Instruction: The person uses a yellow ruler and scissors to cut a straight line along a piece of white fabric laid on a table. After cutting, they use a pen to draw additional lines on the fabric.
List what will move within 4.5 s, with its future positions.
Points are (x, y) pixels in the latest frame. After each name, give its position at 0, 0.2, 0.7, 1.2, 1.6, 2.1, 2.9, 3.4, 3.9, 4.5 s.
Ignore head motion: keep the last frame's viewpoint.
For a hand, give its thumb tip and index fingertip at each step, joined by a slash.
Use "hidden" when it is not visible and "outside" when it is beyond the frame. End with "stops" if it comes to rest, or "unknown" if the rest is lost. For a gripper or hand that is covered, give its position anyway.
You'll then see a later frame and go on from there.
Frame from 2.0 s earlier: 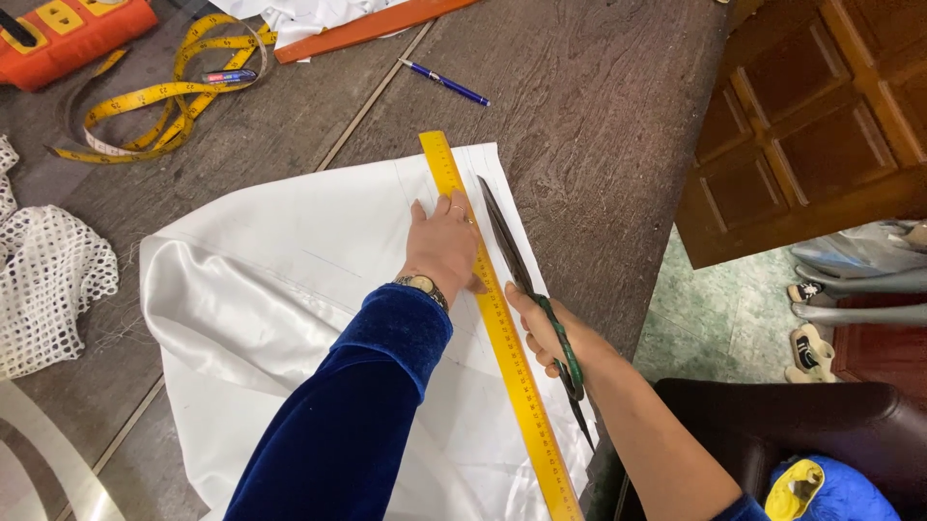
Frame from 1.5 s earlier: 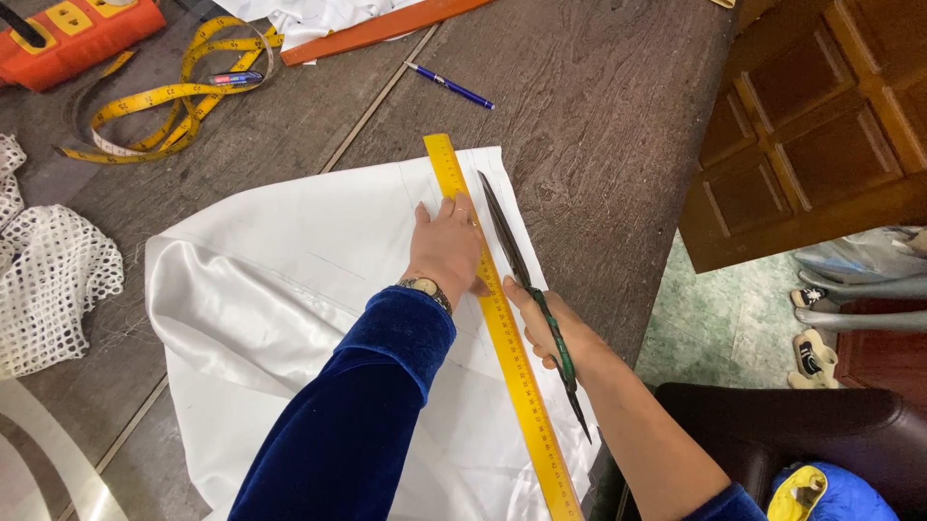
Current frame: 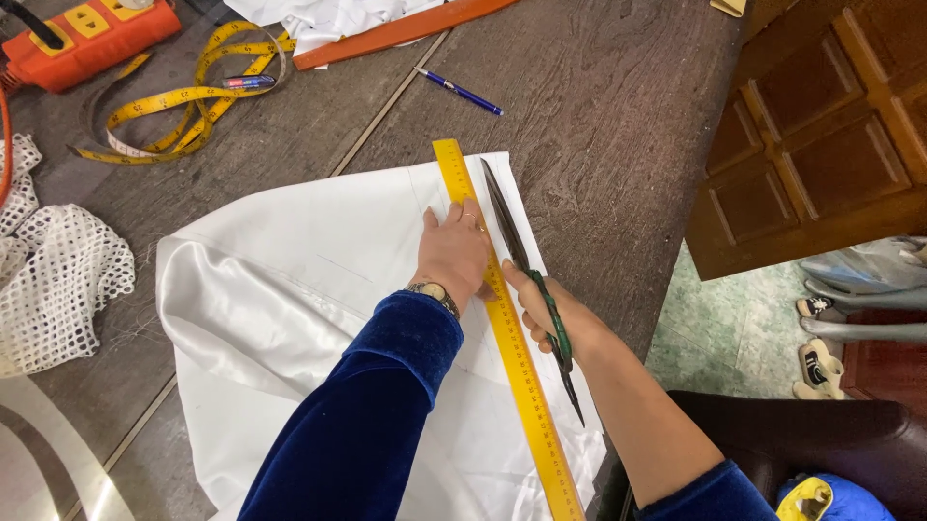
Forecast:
green-handled scissors: (524, 271) (522, 270) (519, 267) (517, 262) (517, 259) (622, 265) (616, 138) (599, 98) (622, 88) (622, 88)
narrow white fabric strip: hidden hidden hidden hidden hidden (548, 299) (548, 299) (548, 299) (545, 279) (516, 306)
left hand: (483, 287)/(478, 230) (486, 289)/(479, 231) (476, 279)/(479, 228) (480, 280)/(480, 229) (476, 267)/(479, 229) (484, 292)/(473, 227) (479, 294)/(464, 263) (490, 296)/(471, 260) (482, 315)/(480, 311) (554, 343)/(523, 344)
right hand: (503, 259)/(524, 303) (497, 254)/(523, 303) (496, 252)/(521, 301) (493, 250)/(522, 295) (496, 252)/(518, 291) (594, 262)/(613, 300) (615, 174)/(622, 146) (607, 118)/(600, 91) (522, 174)/(510, 166) (506, 183)/(489, 165)

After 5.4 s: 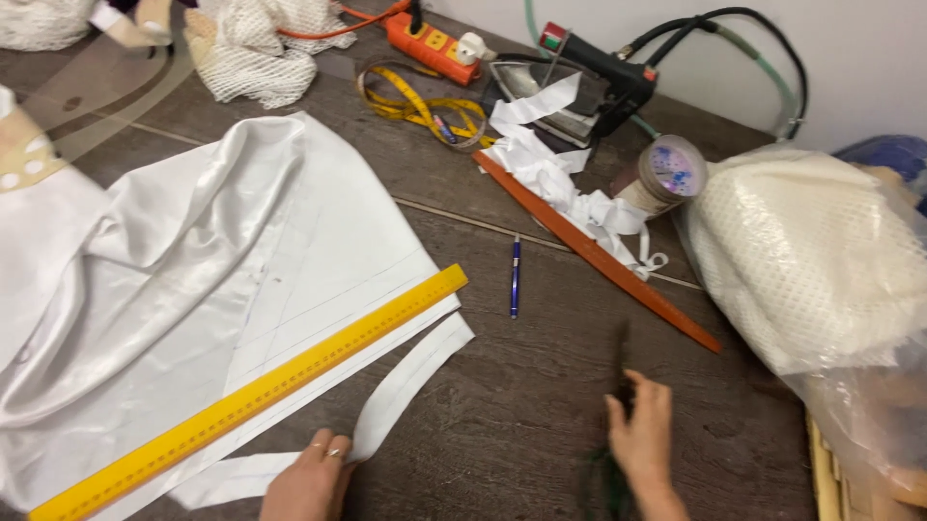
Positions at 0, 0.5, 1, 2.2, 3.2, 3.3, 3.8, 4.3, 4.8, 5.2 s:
green-handled scissors: (618, 391) (469, 395) stops
narrow white fabric strip: (362, 441) (432, 394) (615, 267) hidden hidden hidden hidden hidden hidden hidden
blue pen: (516, 278) (516, 278) (516, 278) (535, 240) (436, 296) (391, 316) (158, 457) outside outside outside
left hand: (359, 468)/(347, 451) (465, 461)/(451, 459) (252, 490)/(255, 465) outside (74, 512)/(79, 497) (96, 497)/(111, 483) (123, 485)/(159, 459) (109, 475)/(177, 450) (98, 491)/(163, 459) (96, 492)/(165, 458)
right hand: (612, 399)/(627, 375) (442, 461)/(422, 429) (659, 265)/(655, 237) (549, 216)/(549, 212) (449, 280)/(448, 288) (405, 307)/(409, 300) (184, 458)/(163, 454) outside outside outside

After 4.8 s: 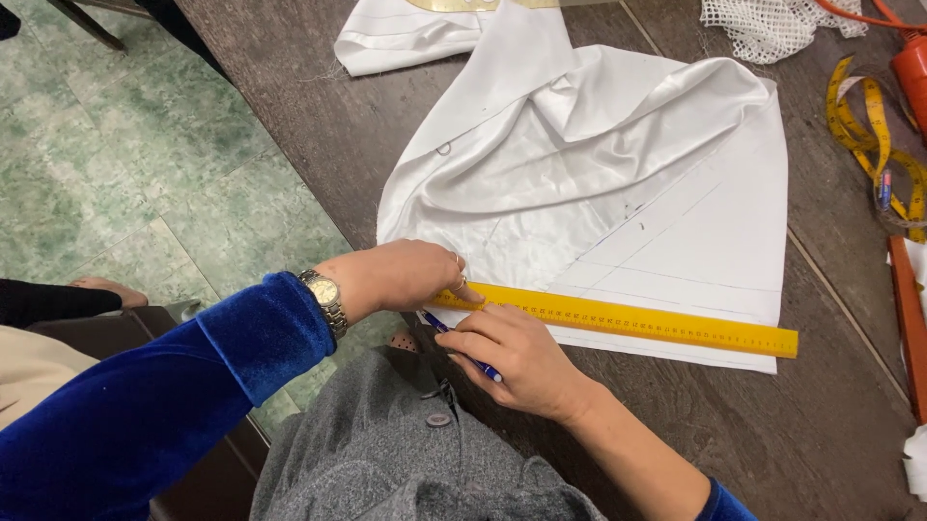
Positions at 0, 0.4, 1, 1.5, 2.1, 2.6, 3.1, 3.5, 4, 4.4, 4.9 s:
blue pen: (462, 346) (459, 344) (505, 350) (509, 350) (566, 360) (844, 349) (823, 358) stops
left hand: (424, 292)/(467, 303) (424, 293)/(471, 303) (422, 293)/(468, 304) (445, 298)/(479, 310) (468, 294)/(512, 309) (456, 309)/(493, 312) (429, 309)/(459, 289) (359, 286)/(360, 286) (355, 247)/(352, 246) (411, 136)/(395, 126) (425, 122)/(419, 127)
right hand: (450, 354)/(442, 345) (448, 352)/(439, 343) (497, 356)/(482, 346) (501, 355)/(490, 345) (557, 366)/(548, 349) (822, 352)/(818, 328) (801, 357)/(795, 339) stops

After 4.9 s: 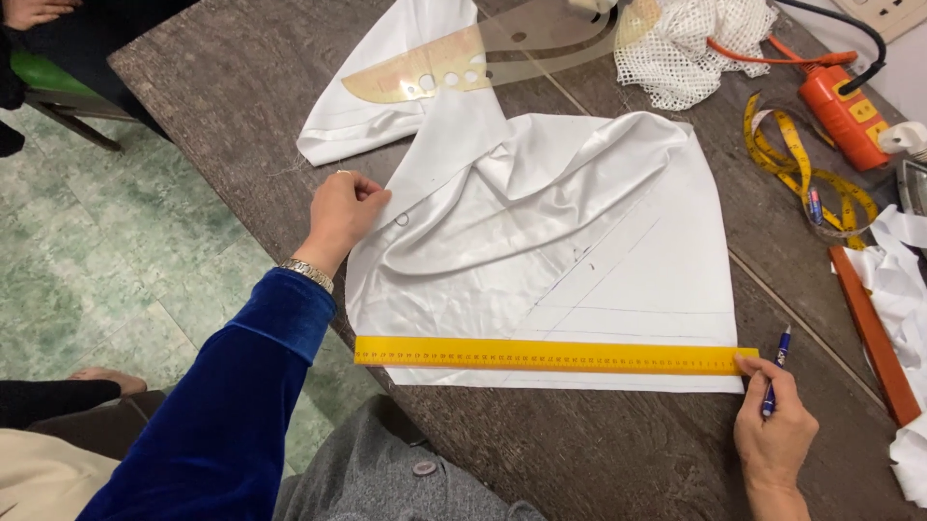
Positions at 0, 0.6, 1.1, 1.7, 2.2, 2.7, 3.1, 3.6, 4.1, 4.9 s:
yellow straight ruler: (558, 356) (558, 355) (553, 358) (553, 358) (541, 382) (548, 378) (547, 374) (560, 365) (548, 363) (551, 359)
blue pen: (776, 372) (776, 371) (775, 371) (775, 370) (766, 376) (760, 379) (758, 378) (772, 371) stops
transparent curved ruler: (490, 52) (490, 52) (490, 52) (490, 52) (516, 3) outside outside outside (617, 64) (617, 64)
left hand: (383, 196)/(380, 200) (360, 184)/(355, 192) (450, 163)/(427, 139) (439, 109)/(432, 105) (387, 104)/(370, 70) outside (518, 54)/(518, 61) (623, 80)/(611, 93) (482, 150)/(467, 123) (476, 169)/(465, 153)
right hand: (758, 373)/(751, 359) (760, 373)/(748, 358) (758, 373)/(752, 358) (756, 371)/(748, 359) (740, 387)/(723, 379) (736, 389)/(725, 371) (734, 384)/(723, 370) (753, 370)/(741, 357) stops

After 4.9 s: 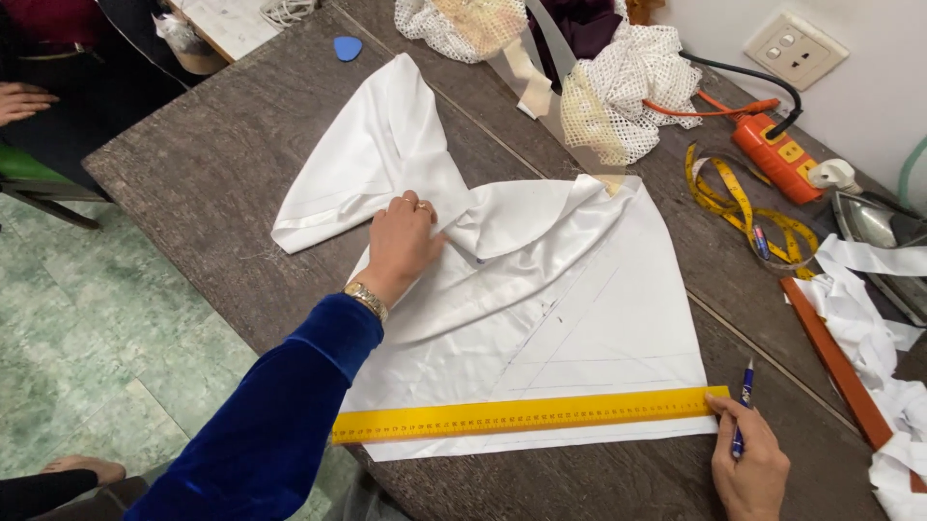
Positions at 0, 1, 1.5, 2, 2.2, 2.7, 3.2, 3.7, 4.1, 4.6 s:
large white satin fabric: (485, 289) (473, 287) (474, 287) (472, 288) stops
left hand: (441, 236)/(430, 221) (274, 224)/(273, 226) (402, 279)/(376, 258) (375, 253)/(368, 255) (357, 242)/(348, 246) (328, 235)/(319, 243) (274, 244)/(268, 246) (295, 266)/(288, 272) (258, 273)/(253, 278) (283, 304)/(281, 302)

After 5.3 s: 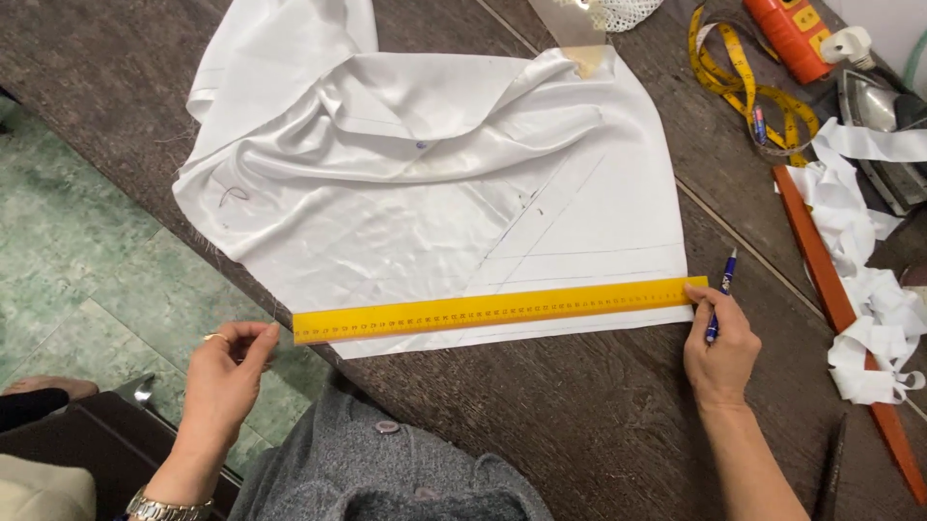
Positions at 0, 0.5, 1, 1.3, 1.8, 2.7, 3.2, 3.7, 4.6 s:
yellow straight ruler: (503, 308) (505, 307) (498, 305) (502, 275) (493, 271) (497, 281) stops
blue pen: (721, 295) (721, 295) (733, 293) (793, 258) (805, 247) (788, 256) (778, 256) (771, 255) (759, 222)
left hand: (273, 330)/(276, 335) (281, 330)/(288, 329) (294, 322)/(305, 320) (278, 294)/(284, 298) (273, 290)/(260, 281) (276, 298)/(274, 285) (278, 303)/(272, 297) (268, 304)/(264, 297) (278, 289)/(272, 256)
right hand: (706, 303)/(693, 290) (705, 302)/(692, 290) (720, 299)/(706, 287) (775, 258)/(763, 250) (783, 248)/(774, 242) (767, 256)/(759, 251) (756, 258)/(748, 253) (749, 255)/(741, 253) (747, 256)/(750, 243)

